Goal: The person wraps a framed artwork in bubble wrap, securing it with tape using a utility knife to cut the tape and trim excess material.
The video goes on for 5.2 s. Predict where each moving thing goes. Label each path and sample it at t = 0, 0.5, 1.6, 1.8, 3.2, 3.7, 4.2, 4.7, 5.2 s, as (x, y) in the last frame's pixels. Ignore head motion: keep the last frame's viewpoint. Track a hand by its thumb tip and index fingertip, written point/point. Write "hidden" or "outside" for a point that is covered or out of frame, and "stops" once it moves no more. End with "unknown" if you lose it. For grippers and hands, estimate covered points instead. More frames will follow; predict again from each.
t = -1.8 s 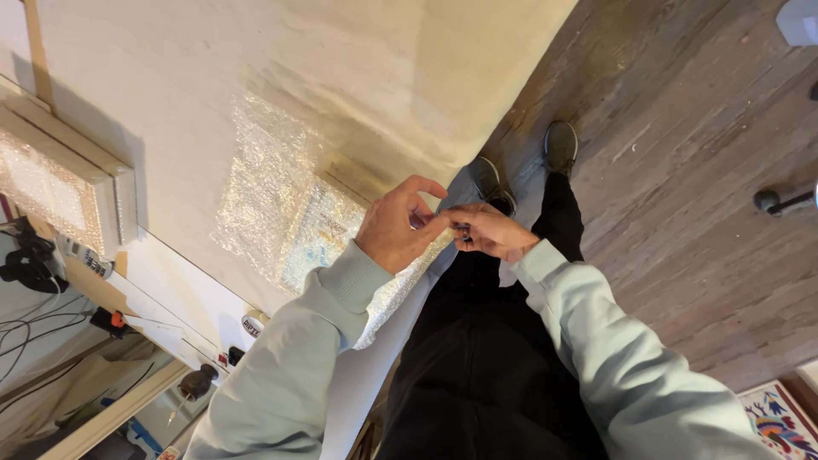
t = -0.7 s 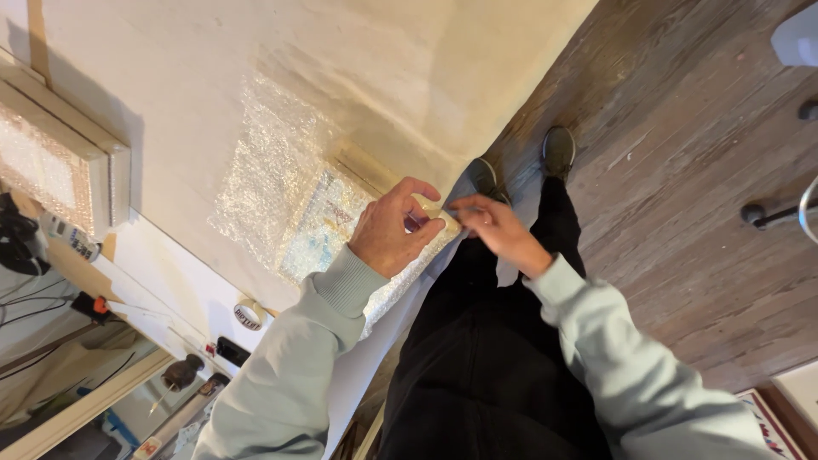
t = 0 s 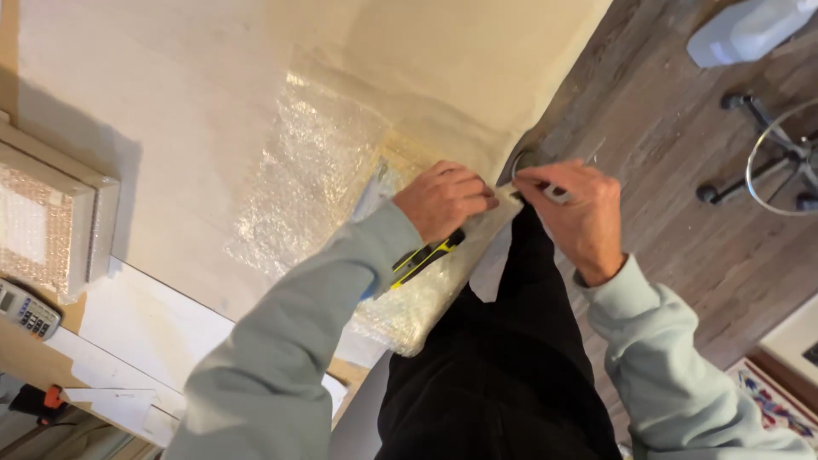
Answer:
bubble wrap sheet: (351, 204) (357, 206) (349, 205) (346, 204) (283, 233) stops
masking tape roll: (261, 341) (261, 341) (261, 341) (261, 341) (261, 341) (249, 317) (278, 412) (282, 430) (289, 432)
masking tape strip: (506, 193) (498, 208) (485, 235) (482, 238) (480, 157) hidden hidden hidden hidden
masking tape strip: hidden hidden hidden hidden hidden hidden hidden (317, 394) (307, 420)
left hand: (475, 210)/(492, 205) (477, 219)/(479, 210) (483, 218)/(476, 209) (480, 219)/(476, 208) (380, 340)/(356, 332) (279, 312)/(265, 305) (310, 407)/(287, 391) (302, 418)/(295, 403) (308, 419)/(307, 413)
right hand: (518, 184)/(522, 170) (509, 203)/(519, 197) (469, 258)/(471, 251) (462, 273)/(462, 250) (486, 226)/(476, 227) (288, 354)/(272, 341) (307, 379)/(301, 368) (336, 376)/(330, 364) (315, 430)/(282, 410)

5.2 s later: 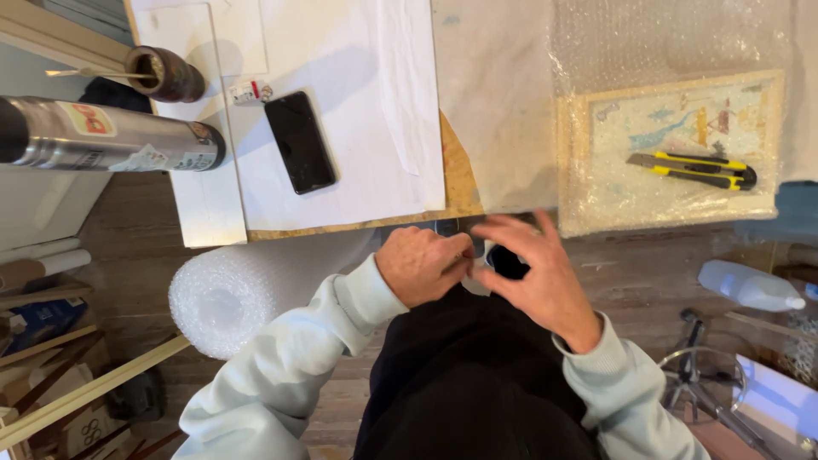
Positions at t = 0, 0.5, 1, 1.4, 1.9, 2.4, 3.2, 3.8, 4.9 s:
bubble wrap sheet: (671, 115) (671, 115) (671, 115) (671, 115) (671, 115) (701, 73) (712, 83) (687, 92) (675, 89)
masking tape roll: (441, 256) (397, 189) (387, 153) stops
masking tape strip: (478, 262) (494, 278) (603, 319) (670, 265) (628, 220) (576, 199) (567, 190) (558, 199) (550, 198)
left hand: (467, 264)/(465, 257) (419, 188)/(421, 181) (498, 227)/(471, 200) (659, 264)/(652, 261) (590, 216)/(589, 206) (584, 190)/(585, 183) (591, 187)/(597, 175) (556, 213)/(589, 191) (563, 197)/(556, 192)
right hand: (475, 281)/(484, 223) (478, 299)/(477, 292) (598, 329)/(590, 284) (671, 272)/(646, 237) (680, 233)/(661, 214) (562, 208)/(551, 209) (536, 205)/(533, 204) (533, 204)/(531, 202) (547, 198)/(543, 197)

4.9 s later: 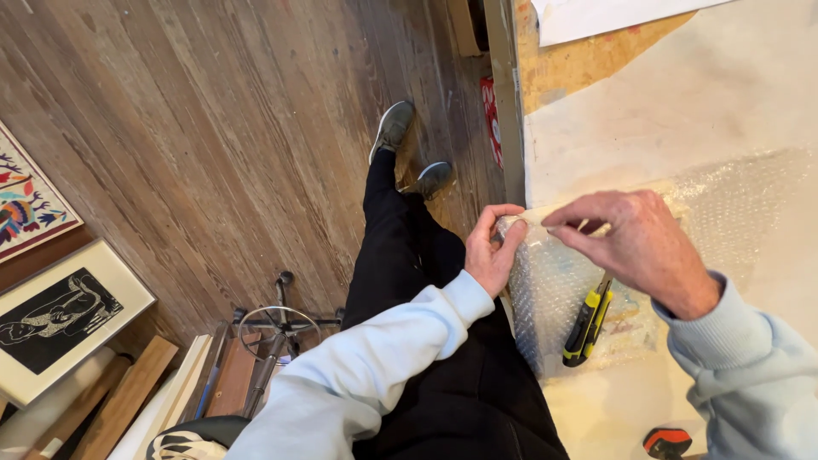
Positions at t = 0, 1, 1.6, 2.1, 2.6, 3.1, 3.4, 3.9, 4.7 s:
small framed painting: (601, 287) (601, 287) (601, 287) (601, 287) (601, 287) (601, 287) (586, 246) (572, 251) (559, 269)
bubble wrap sheet: (639, 268) (648, 247) (623, 216) (610, 199) (610, 199) (610, 199) (590, 202) (578, 225) (512, 271)
yellow and black utility knife: (588, 322) (588, 322) (593, 284) (614, 302) (631, 327) (661, 370) stops
masking tape strip: (530, 220) (528, 235) (507, 220) (507, 216) (508, 212) stops
left hand: (522, 225)/(520, 212) (510, 214)/(521, 208) (528, 240)/(506, 191) (547, 249)/(582, 224) (563, 268)/(584, 221) (503, 291)/(474, 238) (543, 322)/(531, 276) (542, 333)/(524, 294) (512, 241)/(488, 225)
right hand: (554, 231)/(550, 222) (547, 277)/(537, 263) (574, 316)/(584, 301) (610, 315)/(647, 304) (621, 333)/(641, 337) (680, 270)/(736, 233) (591, 219)/(602, 136) (584, 188)/(593, 147) (660, 214)/(627, 190)

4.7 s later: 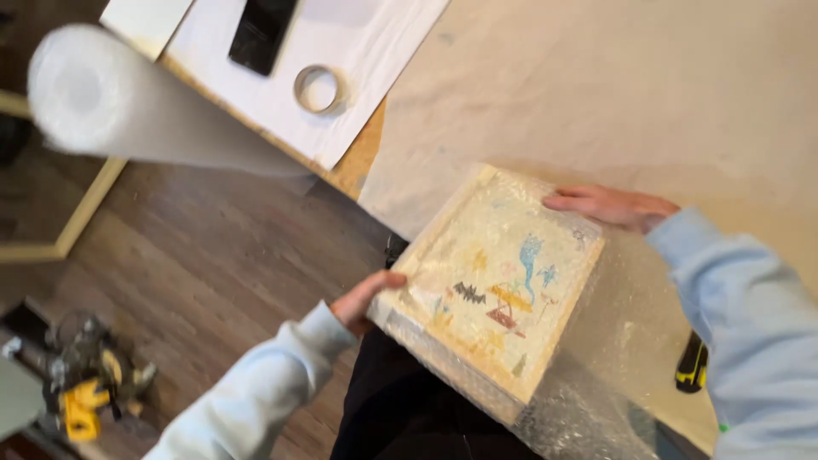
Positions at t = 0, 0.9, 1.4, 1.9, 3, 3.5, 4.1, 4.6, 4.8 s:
small framed painting: (492, 287) (492, 221) (437, 199) (359, 136) (471, 204) (458, 187) stops
bubble wrap sheet: (511, 319) (473, 246) (401, 209) (327, 180) (456, 224) (453, 222) (445, 215) (450, 225) (462, 214)
left hand: (398, 278)/(418, 283) (442, 152)/(437, 125) (392, 114)/(390, 99) (403, 110)/(401, 87) (440, 165)/(414, 107) (375, 196)/(360, 141) (362, 233)/(357, 199) (359, 252)/(359, 224) (357, 235)/(354, 194)
right hand: (545, 206)/(543, 206) (548, 285)/(557, 277) (442, 359)/(522, 295) unknown

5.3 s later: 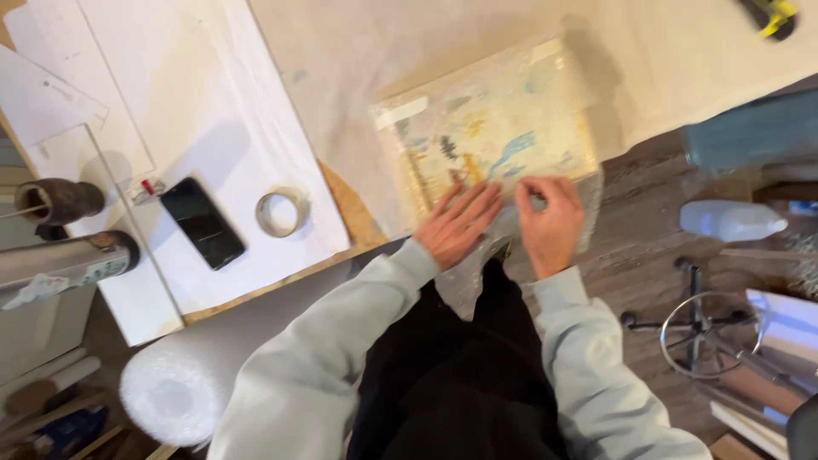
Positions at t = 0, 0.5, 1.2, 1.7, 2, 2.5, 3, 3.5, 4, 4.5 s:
bubble wrap sheet: (496, 160) (493, 158) (486, 163) (476, 167) (479, 165) (478, 169) (503, 167) (510, 159) (499, 156) (502, 159)
left hand: (478, 236)/(497, 200) (487, 247)/(504, 195) (481, 203)/(504, 174) (477, 200)/(495, 164) (477, 198)/(502, 168) (527, 205)/(525, 168) (524, 195)/(523, 169) (528, 193)/(530, 169) (538, 205)/(525, 180) (559, 222)/(542, 181)
right hand: (515, 187)/(522, 182) (517, 180)/(523, 179) (520, 187)/(527, 181) (507, 199)/(502, 180) (507, 211)/(509, 188) (560, 208)/(571, 181) (593, 223)/(591, 204) (623, 209)/(607, 192) (601, 164)/(598, 149) (587, 155)/(584, 134)

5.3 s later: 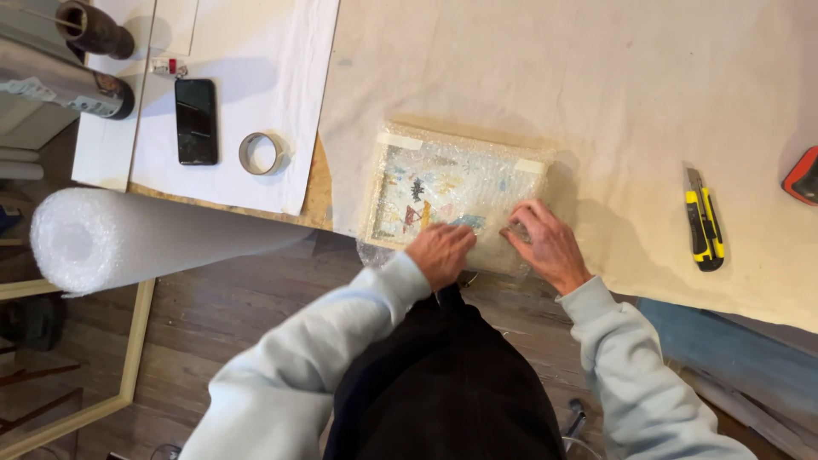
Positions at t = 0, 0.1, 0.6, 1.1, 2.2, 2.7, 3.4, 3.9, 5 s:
left hand: (462, 250)/(466, 241) (464, 237)/(461, 238) (457, 217)/(462, 216) (409, 291)/(407, 231) (387, 255)/(353, 223) (377, 228)/(376, 223) (373, 196)/(382, 185) (385, 226)/(377, 226) (392, 201)/(387, 199)
right hand: (503, 233)/(513, 220) (504, 234)/(513, 217) (493, 236)/(479, 219) (470, 240)/(474, 202) (466, 236)/(477, 205) (463, 234)/(475, 204) (464, 235)/(475, 204) (464, 235)/(475, 204) (479, 234)/(484, 210)

